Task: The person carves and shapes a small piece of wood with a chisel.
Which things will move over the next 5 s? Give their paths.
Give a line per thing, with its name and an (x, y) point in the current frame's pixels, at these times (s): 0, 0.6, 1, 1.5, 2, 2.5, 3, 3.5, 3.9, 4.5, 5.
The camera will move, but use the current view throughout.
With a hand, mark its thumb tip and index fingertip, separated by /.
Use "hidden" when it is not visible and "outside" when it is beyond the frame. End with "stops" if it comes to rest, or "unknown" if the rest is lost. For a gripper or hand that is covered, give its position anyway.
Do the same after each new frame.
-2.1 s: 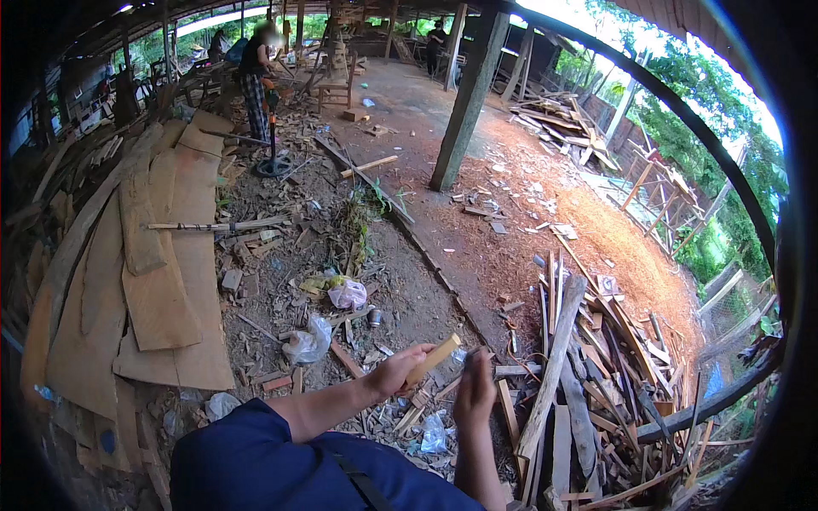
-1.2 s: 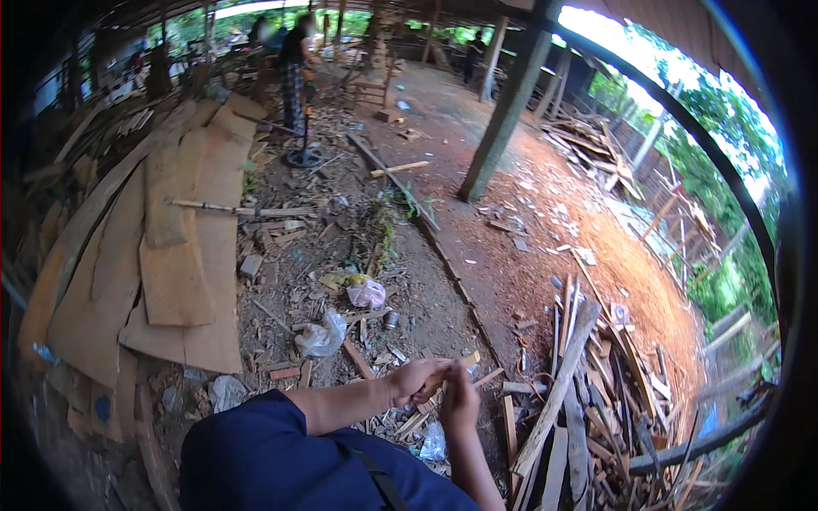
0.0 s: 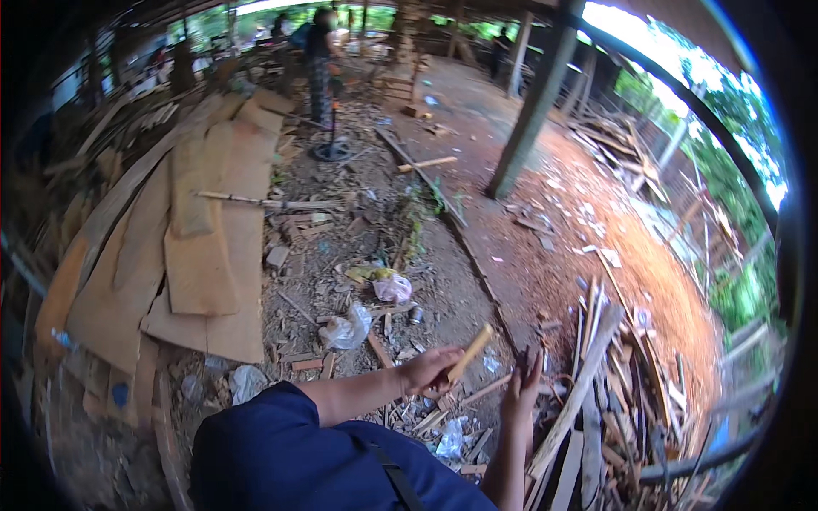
small light wooden stick: (469, 354) (479, 367) (497, 371) (510, 380) (497, 380) (486, 376) (481, 365) (489, 368) stops
folded brown sandpaper: (524, 364) (475, 376) (484, 381) (565, 375) (516, 388) (486, 381) (488, 365) (507, 358) (520, 356) (491, 368) (489, 370)
left hand: (461, 355)/(475, 356) (473, 365)/(474, 375) (490, 365)/(502, 364) (510, 383)/(511, 372) (500, 387)/(495, 379) (476, 385)/(482, 383) (481, 378)/(485, 362) (487, 373)/(493, 352) (479, 373)/(481, 358) (486, 383)/(491, 360) (491, 384)/(492, 367)
right hand: (514, 371)/(536, 351) (474, 396)/(484, 374) (480, 404)/(494, 381) (555, 390)/(565, 377) (510, 403)/(522, 386) (482, 394)/(489, 368) (490, 378)/(498, 352) (504, 369)/(511, 345) (517, 366)/(526, 343) (492, 387)/(502, 361) (487, 391)/(496, 363)

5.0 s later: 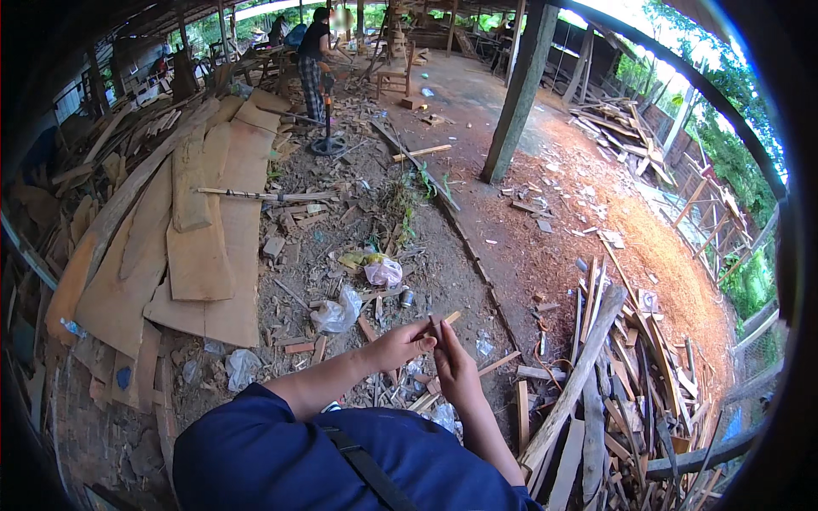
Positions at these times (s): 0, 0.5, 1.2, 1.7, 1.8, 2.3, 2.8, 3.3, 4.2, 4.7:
small light wooden stick: (440, 326) (430, 326) (422, 347) (444, 368) (451, 372) (441, 351) (456, 347) (463, 374) (513, 320) (551, 217)
folded brown sandpaper: (437, 330) (438, 341) (435, 333) (477, 339) (478, 343) (505, 341) (489, 352) (487, 354) (518, 317) (556, 220)
left hand: (436, 343)/(443, 328) (425, 323)/(429, 324) (433, 320)/(438, 321) (458, 344)/(468, 337) (461, 345)/(471, 337) (445, 343)/(451, 336) (460, 345)/(463, 337) (469, 377)/(484, 352) (520, 313)/(524, 316) (554, 214)/(558, 217)
right hand: (436, 353)/(445, 322) (439, 357)/(452, 327) (437, 359)/(447, 327) (472, 360)/(482, 331) (477, 361)/(484, 332) (492, 361)/(511, 330) (481, 370)/(499, 344) (480, 369)/(491, 343) (517, 334)/(526, 312) (552, 231)/(562, 217)

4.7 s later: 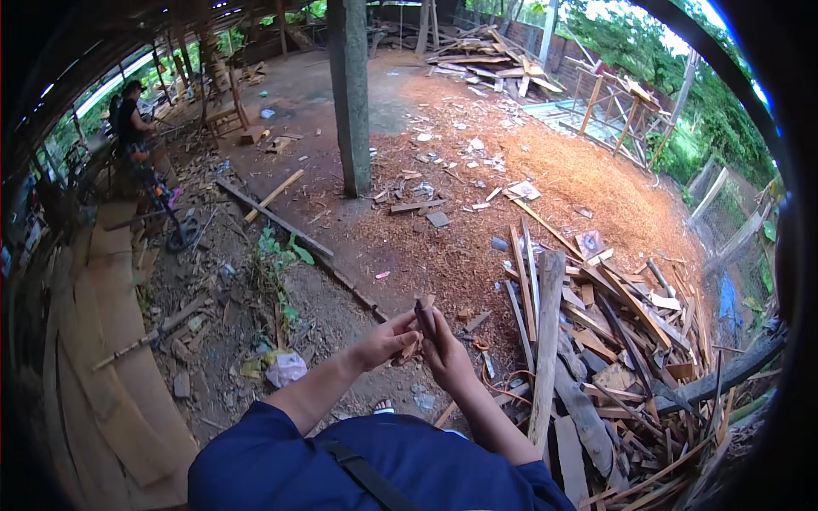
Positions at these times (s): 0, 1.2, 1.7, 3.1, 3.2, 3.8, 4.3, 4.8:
small light wooden stick: (414, 330) (506, 166) (486, 114) (456, 88) (462, 89) (449, 96) (463, 95) (449, 104)
folded brown sandpaper: (426, 321) (508, 160) (487, 116) (457, 89) (451, 85) (462, 89) (460, 96) (445, 106)
left hand: (414, 333)/(428, 310) (511, 163)/(503, 167) (491, 114)/(485, 116) (473, 91)/(455, 92) (475, 88)/(455, 89) (453, 93)/(444, 96) (455, 96)/(470, 97) (447, 102)/(449, 103)
right hand: (424, 345)/(434, 309) (510, 173)/(511, 156) (491, 123)/(492, 112) (469, 96)/(458, 86) (465, 93)/(454, 84) (470, 96)/(462, 86) (468, 103)/(460, 90) (457, 111)/(447, 98)

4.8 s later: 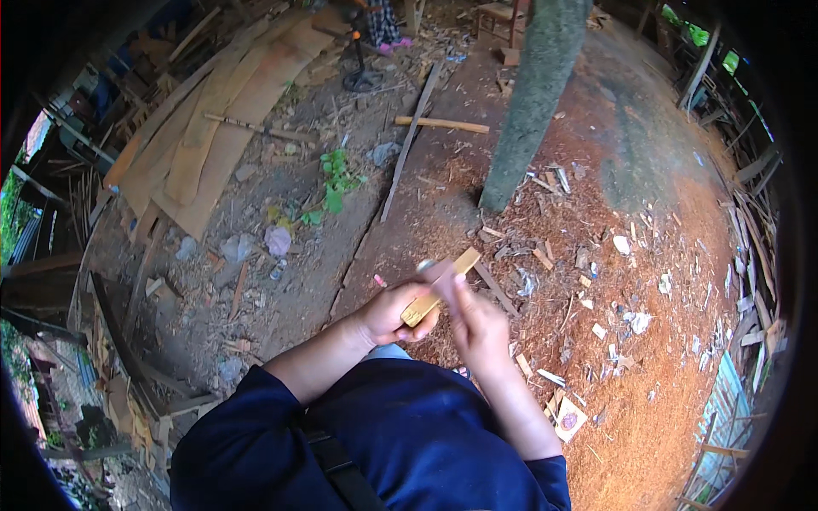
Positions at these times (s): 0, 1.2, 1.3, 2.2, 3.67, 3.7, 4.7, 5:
small light wooden stick: (441, 286) (231, 252) (221, 249) (195, 215) (171, 259) (170, 266) (158, 305) (153, 311)
folded brown sandpaper: (442, 280) (229, 245) (224, 262) (199, 200) (164, 262) (163, 247) (153, 319) (148, 326)
left hand: (429, 281)/(458, 285) (222, 254)/(233, 262) (215, 257)/(226, 261) (183, 214)/(199, 206) (161, 267)/(169, 260) (160, 270)/(168, 262) (154, 319)/(159, 309) (154, 327)/(157, 320)
right hand: (462, 308)/(463, 274) (256, 263)/(230, 243) (252, 261)/(224, 245) (221, 199)/(198, 189) (181, 242)/(164, 237) (184, 241)/(168, 238) (167, 319)/(148, 316) (161, 319)/(143, 318)

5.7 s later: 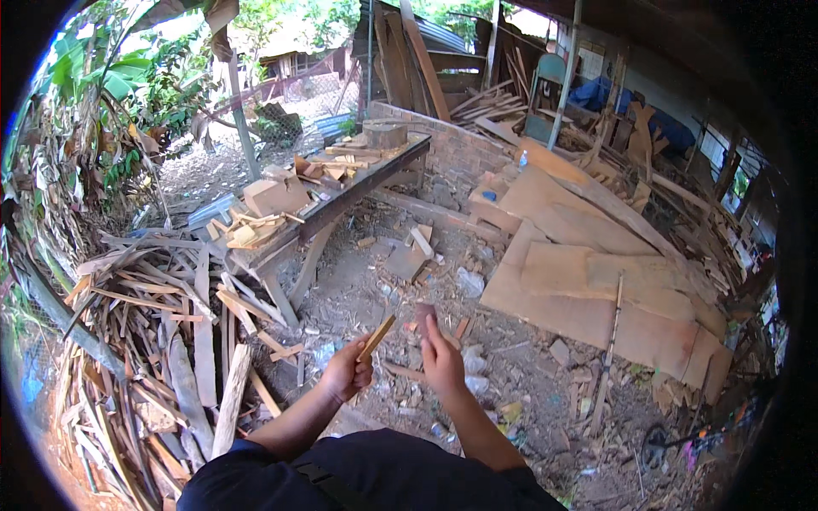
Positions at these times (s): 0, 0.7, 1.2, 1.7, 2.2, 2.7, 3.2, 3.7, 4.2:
small light wooden stick: (374, 340) (373, 278) (334, 227) (325, 210) (323, 187) (338, 173) (329, 152) (306, 157) (304, 156)
folded brown sandpaper: (426, 318) (399, 256) (324, 217) (343, 193) (337, 176) (344, 165) (353, 148) (313, 149) (303, 150)
left hand: (364, 344)/(378, 339) (364, 280)/(376, 276) (323, 227)/(332, 227) (315, 211)/(325, 209) (321, 187)/(326, 188) (332, 172)/(337, 174) (322, 153)/(329, 153) (304, 158)/(309, 157) (300, 156)/(304, 157)
right hand: (420, 348)/(423, 323) (401, 276)/(401, 256) (340, 228)/(333, 211) (344, 207)/(342, 195) (345, 186)/(341, 174) (352, 173)/(349, 164) (349, 155)/(350, 148) (321, 155)/(318, 149) (314, 156)/(308, 149)

